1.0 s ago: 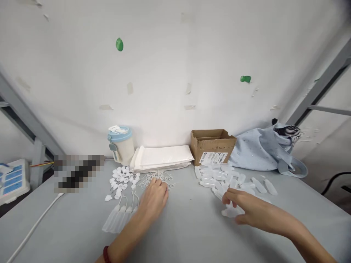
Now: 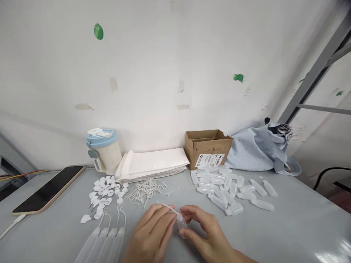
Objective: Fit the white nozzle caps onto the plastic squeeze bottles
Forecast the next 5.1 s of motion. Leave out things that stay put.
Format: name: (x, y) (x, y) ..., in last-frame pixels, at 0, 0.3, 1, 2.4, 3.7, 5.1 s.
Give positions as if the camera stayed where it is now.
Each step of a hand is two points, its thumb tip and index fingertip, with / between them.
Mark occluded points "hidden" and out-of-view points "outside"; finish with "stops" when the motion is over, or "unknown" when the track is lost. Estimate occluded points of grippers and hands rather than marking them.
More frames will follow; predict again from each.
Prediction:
translucent squeeze bottle: (182, 225) (185, 225) (187, 227) (124, 244) hidden (125, 247)
translucent squeeze bottle: hidden hidden hidden hidden (186, 194) (186, 220)
white nozzle cap with thin stem: (171, 208) (175, 205) (178, 201) hidden hidden (132, 215)
left hand: (169, 220)/(179, 220) (173, 225)/(184, 216) (175, 232)/(184, 215) outside/(127, 236) (144, 207)/(146, 212) (164, 208)/(170, 210)
right hand: (182, 231)/(179, 212) (185, 230)/(179, 212) (185, 221)/(182, 217) (197, 194)/(194, 188) (193, 198)/(187, 202) (186, 225)/(183, 218)

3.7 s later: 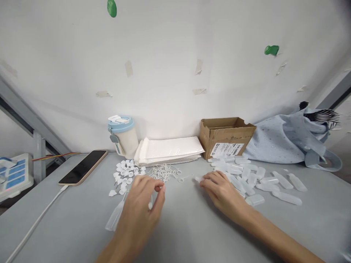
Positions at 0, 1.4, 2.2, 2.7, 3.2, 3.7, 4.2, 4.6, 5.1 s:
translucent squeeze bottle: (201, 180) (203, 203) (202, 199) (202, 198) (203, 203) (205, 205) (205, 210) (202, 216) (202, 223)
white nozzle cap with thin stem: hidden (185, 190) (186, 186) (186, 180) (185, 185) (195, 185) (194, 185) (191, 196) (189, 197)
left hand: (163, 188)/(165, 192) (180, 191)/(185, 193) (179, 196)/(190, 190) (177, 204)/(192, 190) (188, 216)/(202, 201) (188, 222)/(204, 210) (187, 216)/(200, 205) (191, 209)/(194, 202) (199, 213)/(202, 220)
right hand: (208, 184)/(201, 188) (203, 208)/(200, 201) (204, 203)/(201, 197) (204, 203)/(200, 196) (204, 207)/(195, 188) (202, 204)/(199, 193) (204, 207)/(200, 202) (202, 216)/(194, 199) (201, 226)/(190, 203)

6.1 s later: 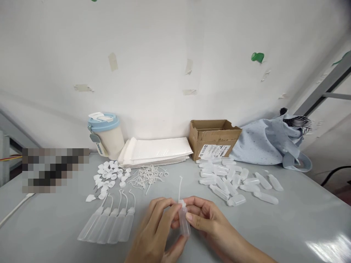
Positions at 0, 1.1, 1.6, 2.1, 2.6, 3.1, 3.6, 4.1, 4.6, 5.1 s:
translucent squeeze bottle: (184, 221) (174, 227) (155, 221) (137, 222) (137, 225) (137, 224) (138, 224) (136, 225) (139, 226) (140, 224)
white nozzle cap with thin stem: (180, 188) (170, 192) (155, 190) (141, 191) (145, 194) (145, 193) stops
left hand: (175, 226)/(181, 209) (168, 230)/(177, 210) (148, 230)/(158, 206) (129, 231)/(143, 209) (128, 236)/(140, 220) (127, 239)/(140, 218) (136, 239)/(144, 217) (125, 239)/(143, 215) (125, 242)/(142, 220) (136, 236)/(148, 210)
right hand: (186, 214)/(180, 208) (179, 237)/(170, 217) (179, 253)/(169, 216) (177, 239)/(171, 214) (177, 238)/(170, 214) (178, 233)/(172, 213) (181, 221)/(176, 204) stops

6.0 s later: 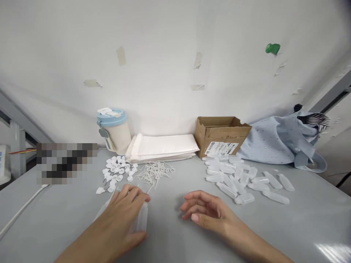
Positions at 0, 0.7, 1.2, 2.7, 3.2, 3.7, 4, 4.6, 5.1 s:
translucent squeeze bottle: (143, 217) (143, 218) (143, 219) (158, 225) stops
translucent squeeze bottle: hidden hidden hidden (212, 180) (212, 179) (212, 181) (212, 182) (202, 196) (197, 206)
white nozzle cap with thin stem: (150, 188) (152, 189) (153, 189) (162, 194) (162, 194) (162, 194) (162, 194) hidden hidden
white nozzle cap with thin stem: hidden hidden hidden hidden (149, 172) (150, 163) (154, 163) (182, 190) (185, 196)
left hand: (135, 229)/(149, 208) (136, 230)/(150, 210) (139, 232)/(153, 207) (150, 183)/(161, 170) (151, 173)/(153, 169) (146, 170)/(148, 166) (148, 171)/(150, 165) (171, 190)/(174, 189) (173, 196)/(178, 196)
right hand: (191, 216)/(185, 201) (191, 217)/(185, 202) (196, 201)/(191, 190) (216, 183)/(206, 179) (214, 181)/(205, 178) (212, 182)/(204, 176) (211, 182)/(204, 178) (201, 198)/(196, 184) (197, 209)/(187, 192)

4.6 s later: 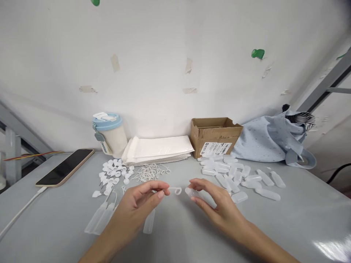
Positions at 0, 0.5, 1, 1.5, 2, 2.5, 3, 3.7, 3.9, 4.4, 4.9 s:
translucent squeeze bottle: (195, 195) (190, 205) (189, 206) (189, 207) (189, 209) (191, 216) (190, 216) (187, 224) (188, 227) (189, 217) (189, 213)
white nozzle cap with thin stem: (175, 190) (179, 196) (178, 199) (174, 199) (175, 198) (177, 192) (175, 196) (172, 202) (173, 200) (177, 189) (178, 186)
left hand: (164, 190)/(168, 189) (167, 195)/(172, 196) (167, 196)/(172, 197) (163, 195)/(167, 196) (167, 199)/(169, 188) (183, 218)/(186, 205) (174, 215)/(186, 208) (182, 208)/(181, 209) (182, 211)/(184, 218) (151, 225)/(157, 201) (139, 233)/(154, 212)
right hand: (194, 197)/(189, 183) (190, 208)/(180, 192) (190, 210)/(180, 196) (190, 211)/(183, 190) (188, 212)/(179, 204) (189, 209)/(183, 203) (188, 205)/(184, 201) (181, 217)/(181, 206) (179, 221)/(179, 208) (183, 206)/(183, 205) (184, 202)/(183, 202)

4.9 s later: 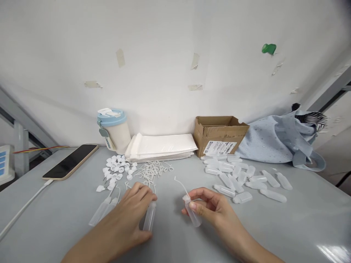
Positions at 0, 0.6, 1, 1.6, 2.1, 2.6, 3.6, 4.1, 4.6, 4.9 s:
translucent squeeze bottle: (150, 217) (143, 215) (141, 214) (141, 219) stops
translucent squeeze bottle: (192, 212) (192, 212) (193, 213) (190, 214) (185, 222) (186, 217) (153, 216) (148, 218) stops
white nozzle cap with thin stem: (154, 189) (148, 187) (145, 187) (142, 193) (142, 193) (142, 193) (142, 193) (142, 193) (142, 193) hidden
white nozzle cap with thin stem: (182, 184) (181, 185) (181, 185) (180, 185) (176, 189) (179, 187) (152, 190) stops
left hand: (142, 229)/(157, 209) (137, 225)/(148, 206) (134, 224)/(147, 205) (147, 209)/(151, 191) (182, 240)/(184, 206) (180, 224)/(183, 201) (145, 228)/(155, 208) (137, 229)/(151, 213) (139, 181)/(142, 181) (145, 180)/(144, 186)
right hand: (188, 200)/(186, 201) (188, 200)/(187, 201) (188, 201)/(187, 202) (186, 202)/(185, 203) (182, 209)/(183, 208) (184, 204)/(185, 204) (185, 202)/(187, 204) (188, 197)/(189, 201) (196, 189)/(195, 193) (202, 182)/(200, 186)

